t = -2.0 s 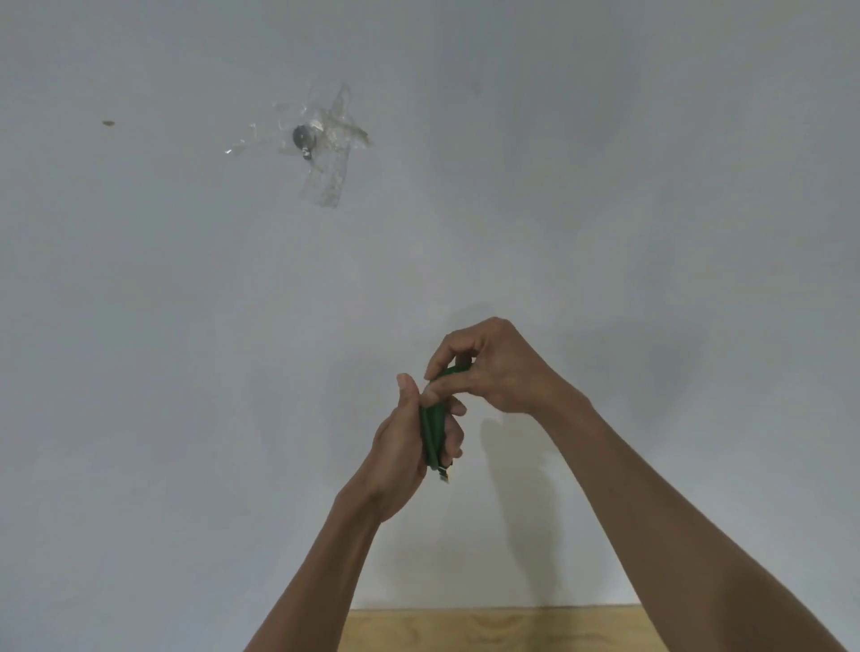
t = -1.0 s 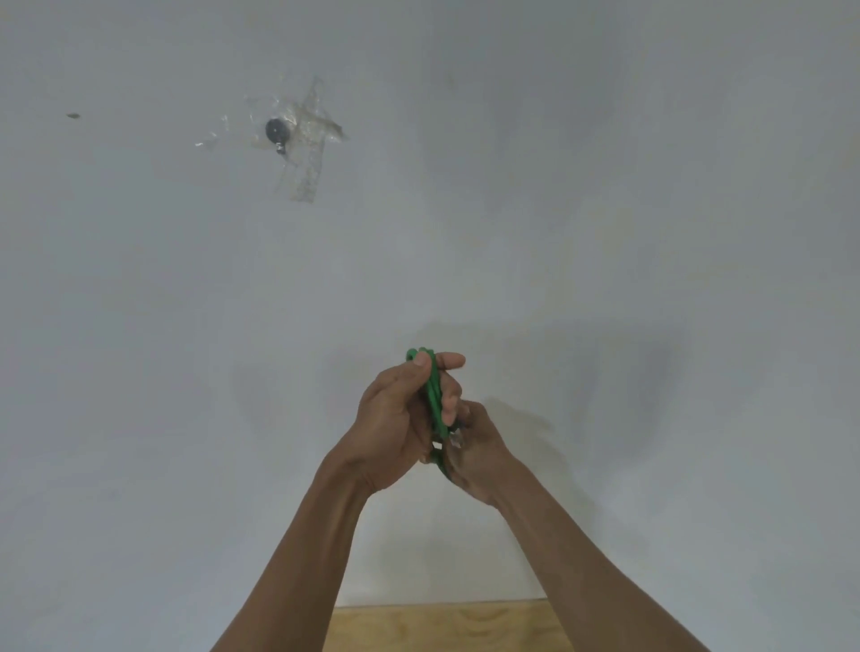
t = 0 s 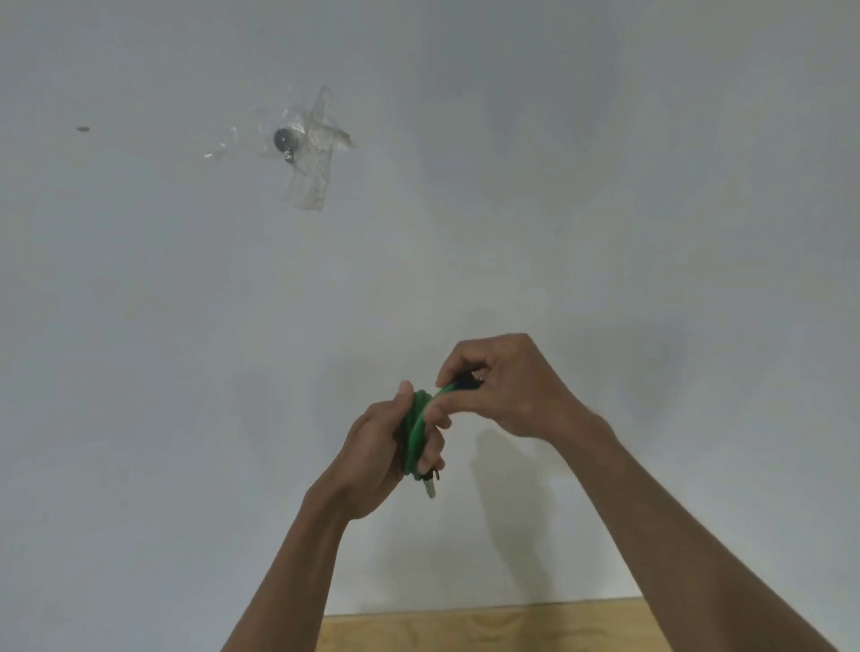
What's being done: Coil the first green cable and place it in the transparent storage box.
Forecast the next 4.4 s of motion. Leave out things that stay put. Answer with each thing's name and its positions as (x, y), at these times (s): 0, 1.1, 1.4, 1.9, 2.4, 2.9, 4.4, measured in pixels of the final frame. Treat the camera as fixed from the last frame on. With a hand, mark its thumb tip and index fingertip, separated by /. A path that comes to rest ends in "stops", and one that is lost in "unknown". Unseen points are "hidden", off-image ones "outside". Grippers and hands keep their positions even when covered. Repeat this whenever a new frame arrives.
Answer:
green network cable: (418, 430) (395, 420) (390, 422) (389, 424) (388, 430) (379, 441) (326, 491)
left hand: (410, 381)/(446, 433) (365, 362)/(376, 415) (363, 364)/(368, 414) (362, 372)/(363, 422) (352, 373)/(367, 432) (337, 405)/(366, 429) (309, 460)/(320, 473)
right hand: (426, 413)/(445, 396) (413, 409)/(415, 402) (396, 429)/(401, 420) (379, 415)/(388, 415) (386, 426)/(392, 401) (377, 445)/(397, 408) (331, 497)/(342, 470)

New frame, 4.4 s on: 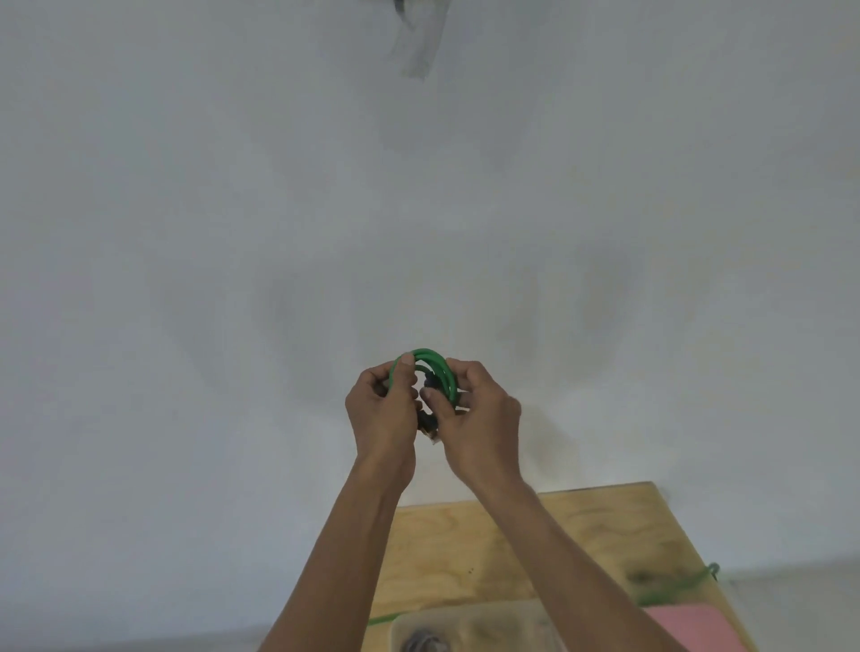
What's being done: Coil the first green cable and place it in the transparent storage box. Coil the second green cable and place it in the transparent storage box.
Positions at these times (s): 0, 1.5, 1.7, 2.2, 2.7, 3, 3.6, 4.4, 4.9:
green network cable: (425, 387) outside stops
green network cable: (658, 591) (658, 591) (658, 591) (658, 591) (658, 591) (658, 591) (478, 568) (480, 524) (367, 423)
left hand: (407, 358)/(412, 372) outside/(383, 623) outside/(383, 623) outside/(383, 625) outside/(381, 614) (379, 609)/(366, 583) (345, 622)/(351, 606) (354, 556)/(356, 561) (361, 458)/(372, 454)
right hand: (431, 392)/(439, 367) outside/(492, 645) outside/(493, 643) outside/(492, 641) (502, 645)/(507, 619) (461, 590)/(458, 576) (397, 591)/(397, 593) (391, 548)/(390, 547) (379, 410)/(376, 403)

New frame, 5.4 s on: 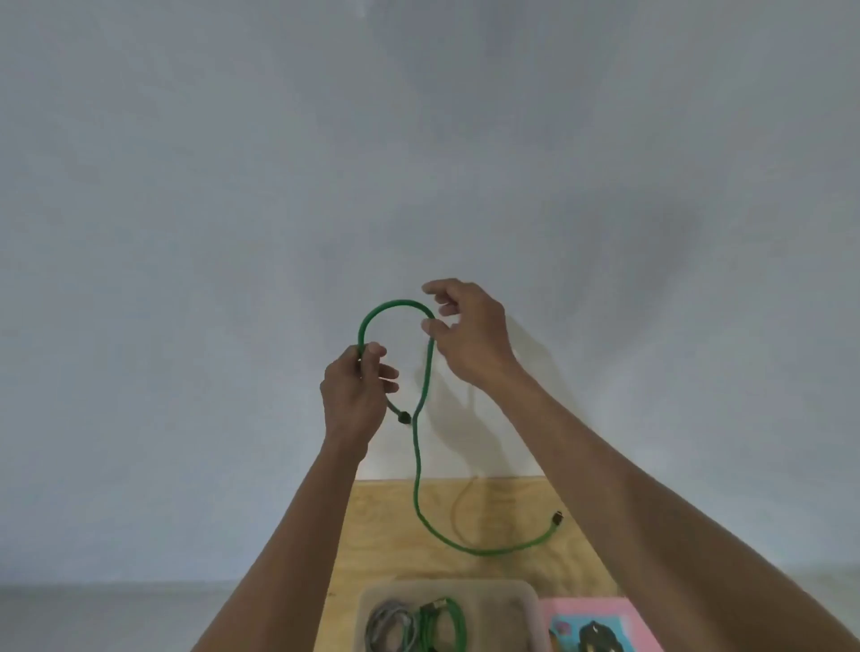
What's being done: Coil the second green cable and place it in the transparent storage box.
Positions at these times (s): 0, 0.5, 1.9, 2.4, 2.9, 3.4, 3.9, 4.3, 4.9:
green network cable: (418, 410) (455, 327) (483, 351) (469, 291) (469, 295) (480, 283) (503, 282) (509, 234) (470, 220)
left hand: (370, 346)/(386, 355) (360, 274)/(383, 287) (466, 257)/(486, 247) (422, 236)/(435, 231) (429, 242)/(458, 265) (448, 267)/(477, 297) (480, 243)/(521, 284) (483, 188)/(509, 214) (431, 193)/(457, 205)
right hand: (426, 322)/(422, 294) (406, 386)/(405, 386) (444, 299)/(435, 310) (445, 315)/(432, 294) (457, 315)/(447, 310) (459, 269)/(469, 254) (479, 238)/(480, 234) (482, 267)/(480, 282) (462, 307)/(454, 282)

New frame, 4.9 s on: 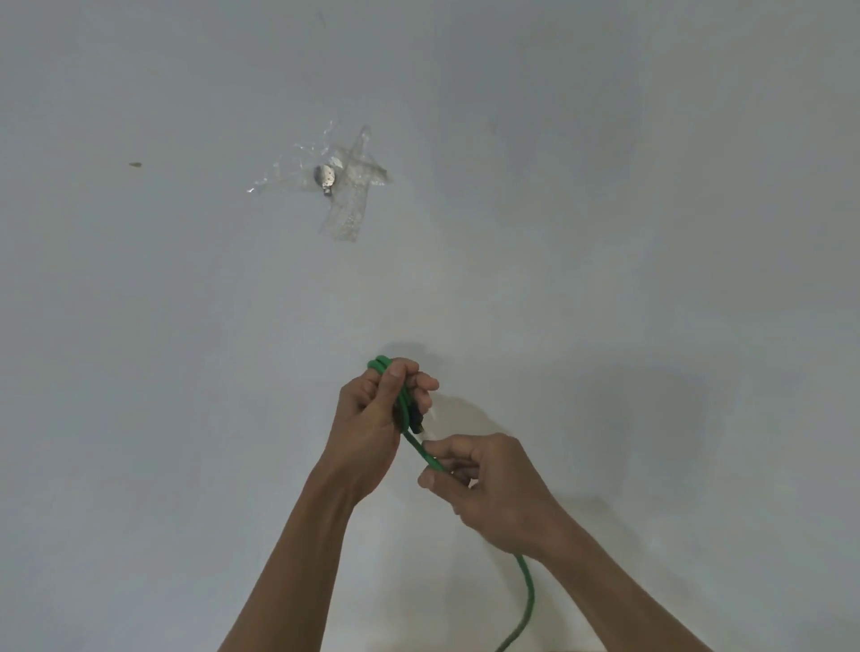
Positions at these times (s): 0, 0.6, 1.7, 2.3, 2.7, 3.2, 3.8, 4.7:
green network cable: (406, 414) (427, 460) (437, 424) (423, 441) (446, 470) (440, 430) (395, 429) (430, 470)
left hand: (395, 365)/(419, 374) (432, 412)/(459, 458) (426, 367)/(457, 386) (431, 400)/(451, 438) (443, 408)/(470, 481) (434, 376)/(462, 415) (387, 379)/(414, 408) (405, 391)/(445, 447)
right hand: (424, 472)/(420, 443) (429, 449)/(439, 420) (435, 461)/(418, 482) (439, 479)/(426, 466) (451, 441)/(454, 423) (447, 435)/(445, 458) (424, 471)/(407, 456) (406, 426)/(433, 424)

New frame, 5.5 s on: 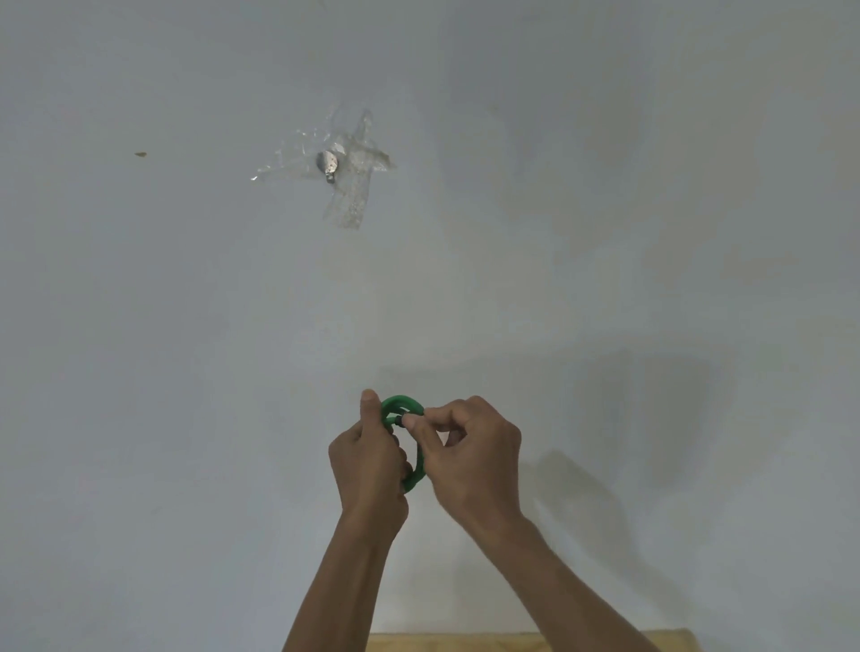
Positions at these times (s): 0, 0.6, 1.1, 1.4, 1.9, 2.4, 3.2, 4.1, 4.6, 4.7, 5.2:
green network cable: (403, 441) (387, 434) (382, 429) (386, 430) (388, 423) (395, 424) (396, 430) (408, 423) (403, 413) (401, 418) (395, 415)
left hand: (371, 396)/(394, 440) (353, 380)/(379, 430) (340, 380)/(378, 421) (356, 377)/(381, 413) (378, 377)/(394, 405) (406, 397)/(410, 407) (399, 422)/(404, 417) (390, 395)/(414, 405) (376, 378)/(407, 389) (360, 371)/(411, 394) (363, 371)/(404, 402)
right hand: (408, 415)/(419, 424) (391, 433)/(393, 445) (381, 425)/(382, 434) (380, 422)/(419, 409) (395, 418)/(388, 413) (403, 421)/(391, 421) (404, 425)/(407, 419) (420, 408)/(412, 401) (403, 412)/(411, 369) (398, 412)/(404, 379) (399, 407)/(414, 412)

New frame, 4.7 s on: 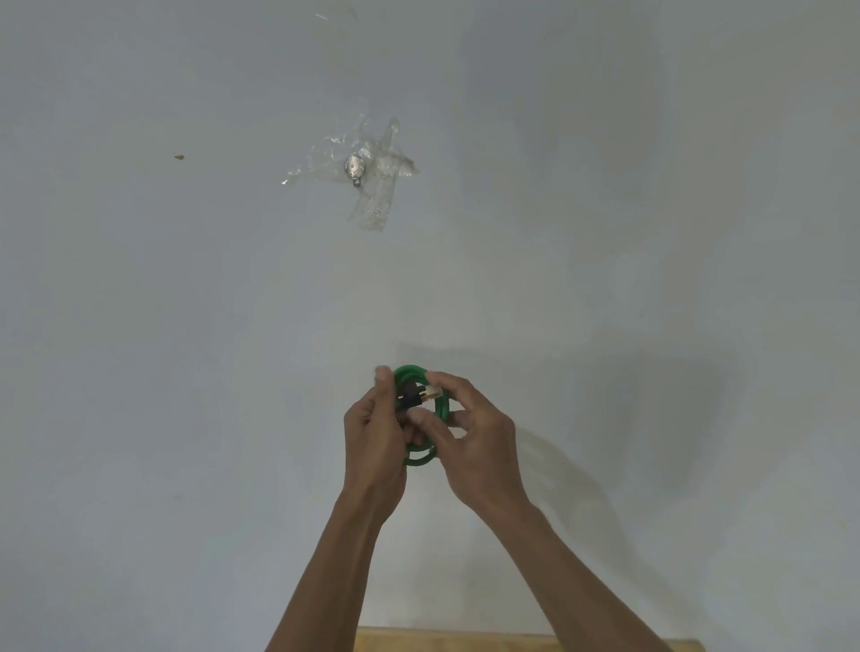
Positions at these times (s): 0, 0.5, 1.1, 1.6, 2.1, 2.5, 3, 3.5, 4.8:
green network cable: (419, 414) (414, 411) (417, 423) (425, 421) (412, 426) (432, 438) (430, 485) (424, 566) outside
left hand: (381, 368)/(429, 392) (384, 368)/(423, 399) (390, 382)/(423, 411) (420, 396)/(436, 400) (408, 403)/(420, 405) (432, 407)/(444, 414) (421, 435)/(435, 477) (402, 500)/(409, 557) outside
right hand: (416, 408)/(423, 376) (417, 403)/(432, 409) (408, 415)/(411, 436) (420, 418)/(424, 403) (431, 408)/(433, 396) (454, 405)/(443, 403) (442, 439)/(438, 438) (427, 549)/(433, 519) outside

